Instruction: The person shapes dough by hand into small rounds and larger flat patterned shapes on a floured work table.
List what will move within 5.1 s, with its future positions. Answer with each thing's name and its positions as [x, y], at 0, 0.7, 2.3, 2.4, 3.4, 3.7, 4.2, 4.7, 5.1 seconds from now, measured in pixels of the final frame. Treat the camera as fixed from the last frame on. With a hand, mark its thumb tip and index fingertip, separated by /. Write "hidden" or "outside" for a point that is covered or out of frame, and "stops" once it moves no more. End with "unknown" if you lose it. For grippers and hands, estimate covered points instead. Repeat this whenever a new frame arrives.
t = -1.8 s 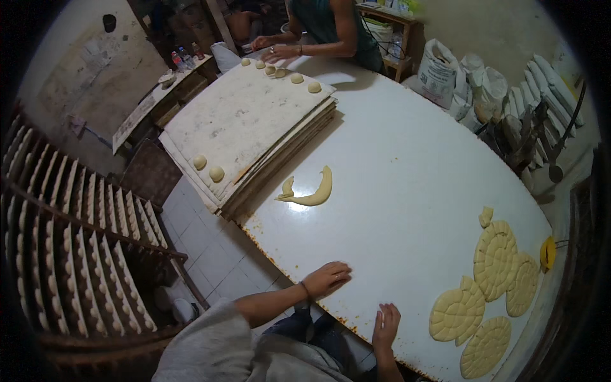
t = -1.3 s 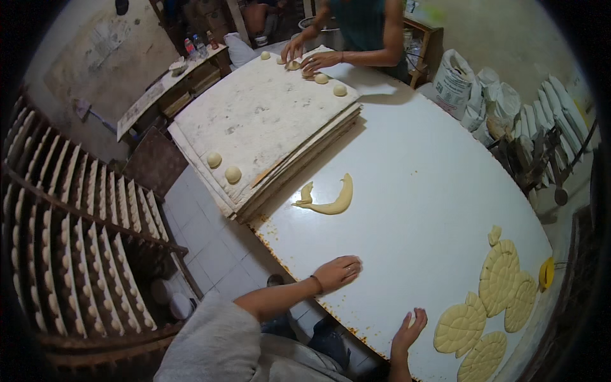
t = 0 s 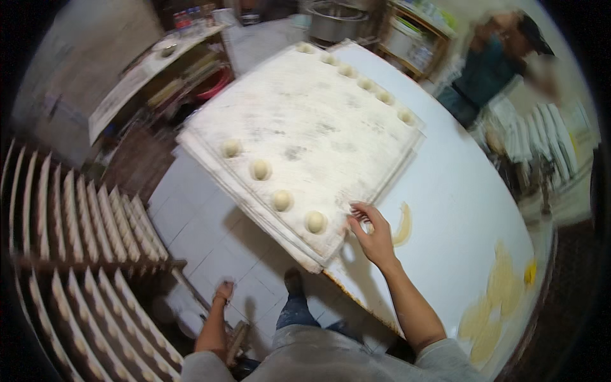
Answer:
small dough ball: hidden hidden [413, 307] [427, 298] [417, 298] [423, 288] [414, 306] [225, 133] [228, 130]
small dough ball: hidden [476, 343] [441, 340] [446, 331] [448, 331] [447, 324] [442, 331] [431, 302] [293, 147]
left hand: [251, 279]/[248, 279] [344, 325]/[342, 322] [427, 307]/[432, 303] [434, 302]/[439, 298] [424, 300]/[428, 295] [427, 296]/[429, 291] [420, 308]/[420, 305] [239, 135]/[231, 127] [234, 181]/[223, 176]
right hand: [369, 234]/[372, 220] [477, 341]/[473, 346] [439, 331]/[447, 325] [443, 326]/[452, 321] [447, 325]/[453, 320] [444, 321]/[448, 316] [438, 330]/[443, 325] [428, 308]/[423, 304] [281, 158]/[284, 143]

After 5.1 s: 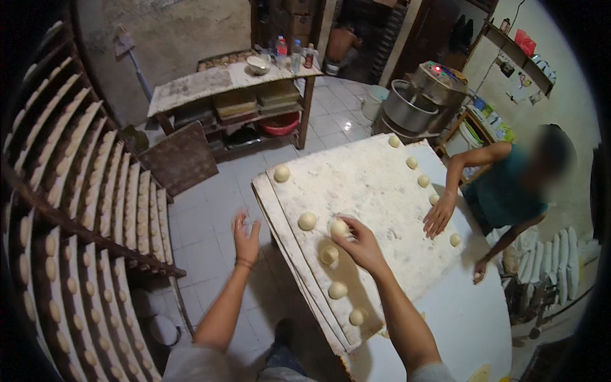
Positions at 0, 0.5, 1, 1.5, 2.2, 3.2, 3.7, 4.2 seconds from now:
small dough ball: [340, 227] [279, 192] stops
left hand: [254, 228]/[243, 216] [234, 365]/[233, 367] [278, 363]/[276, 360] outside outside/[402, 376] outside/[391, 381] outside [388, 380]/[391, 377]
right hand: [329, 238]/[333, 220] [375, 313]/[377, 304] outside outside outside outside outside outside

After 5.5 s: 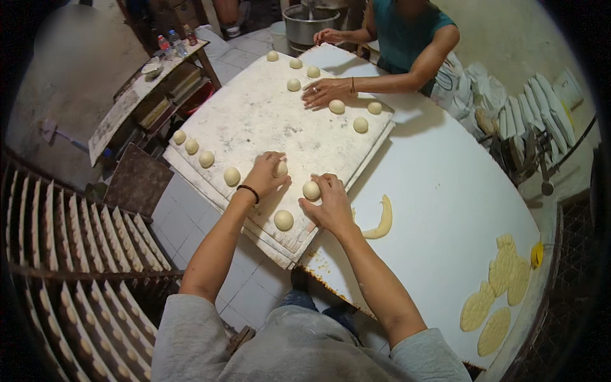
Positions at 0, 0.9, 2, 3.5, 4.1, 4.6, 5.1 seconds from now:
small dough ball: hidden hidden [391, 309] [399, 288] [388, 296] [397, 293] [272, 169]
small dough ball: hidden [482, 293] [417, 333] [438, 320] [434, 320] [434, 311] [431, 307]
left hand: [283, 176]/[280, 157] [391, 322]/[387, 319] [393, 309]/[403, 305] [405, 291]/[406, 287] [389, 302]/[390, 297] [403, 298]/[403, 292] [284, 180]/[278, 168]
right hand: [307, 200]/[316, 178] [483, 291]/[487, 294] [416, 327]/[422, 318] [433, 316]/[439, 310] [430, 320]/[433, 314] [431, 311]/[437, 305] [425, 309]/[429, 302]

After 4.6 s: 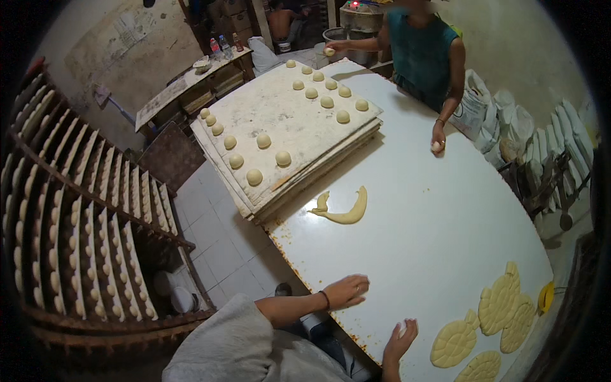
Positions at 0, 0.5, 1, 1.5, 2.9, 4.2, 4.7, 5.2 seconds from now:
small dough ball: [355, 288] [255, 138] [242, 118] stops
small dough ball: [402, 329] [392, 316] [261, 127] [252, 130] stops
small dough ball: hidden hidden hidden hidden [332, 296] [364, 294] [343, 285] [369, 282]
small dough ball: hidden hidden hidden hidden [372, 341] [384, 325] [393, 342] [388, 328]
left hand: [361, 297]/[363, 290] [260, 147]/[260, 139] [236, 150]/[238, 140] [237, 154]/[240, 154] [333, 303]/[344, 299] [368, 298]/[373, 293] [346, 293]/[348, 290] [370, 289]/[373, 284]
right hand: [397, 328]/[406, 322] [382, 314]/[392, 310] [252, 132]/[259, 120] [351, 226]/[361, 217] [361, 334]/[372, 326] [379, 324]/[387, 318] [389, 338]/[396, 334] [385, 322]/[391, 317]

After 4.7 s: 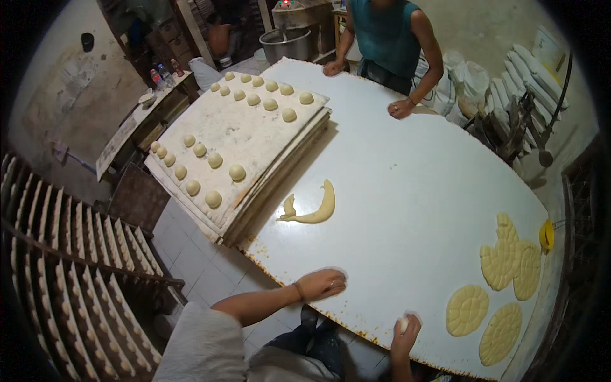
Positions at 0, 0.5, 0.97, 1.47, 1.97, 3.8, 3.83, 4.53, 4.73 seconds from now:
small dough ball: [333, 284] [358, 274] [332, 281] [313, 266] [172, 129] hidden hidden [175, 131] [175, 131]
small dough ball: [404, 325] [394, 312] [404, 328] [415, 334] [320, 241] hidden hidden [183, 136] [183, 136]
small dough ball: hidden hidden hidden hidden hidden hidden hidden [363, 295] [341, 292]
small dough ball: hidden hidden hidden hidden hidden [429, 357] [421, 370] [431, 341] [466, 321]
small crescent dough piece: hidden hidden hidden hidden hidden hidden hidden [440, 335] [496, 317]
left hand: [339, 290]/[340, 287] [362, 280]/[364, 274] [342, 284]/[344, 279] [306, 259]/[311, 253] [181, 129]/[177, 122] [320, 329]/[324, 325] [328, 335]/[331, 331] [368, 294]/[373, 291] [339, 285]/[342, 282]
right hand: [398, 323]/[404, 317] [389, 308]/[394, 301] [401, 322]/[407, 316] [408, 330]/[414, 327] [314, 242]/[317, 234] [424, 363]/[423, 357] [418, 367]/[417, 361] [422, 339]/[426, 332] [473, 320]/[471, 304]

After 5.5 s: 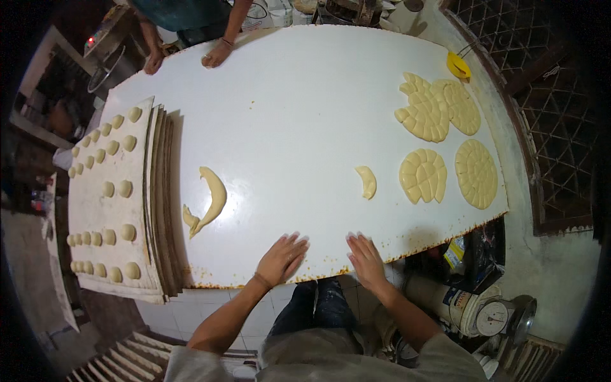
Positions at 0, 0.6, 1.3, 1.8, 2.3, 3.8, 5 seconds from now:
small dough ball: [289, 255] [294, 232] [293, 241] [275, 243] [295, 231] [67, 207] [68, 208]
small dough ball: [360, 255] [354, 236] [363, 241] [380, 226] [370, 233] [217, 228] [79, 202]
left hand: [297, 253]/[300, 239] [296, 235]/[298, 224] [297, 243]/[297, 232] [287, 239]/[286, 231] [293, 231]/[289, 224] [73, 202]/[69, 201] [61, 222]/[69, 229]
right hand: [352, 249]/[351, 233] [348, 237]/[349, 223] [357, 240]/[354, 230] [370, 233]/[369, 223] [361, 235]/[359, 225] [201, 244]/[204, 226] [179, 193]/[186, 187]

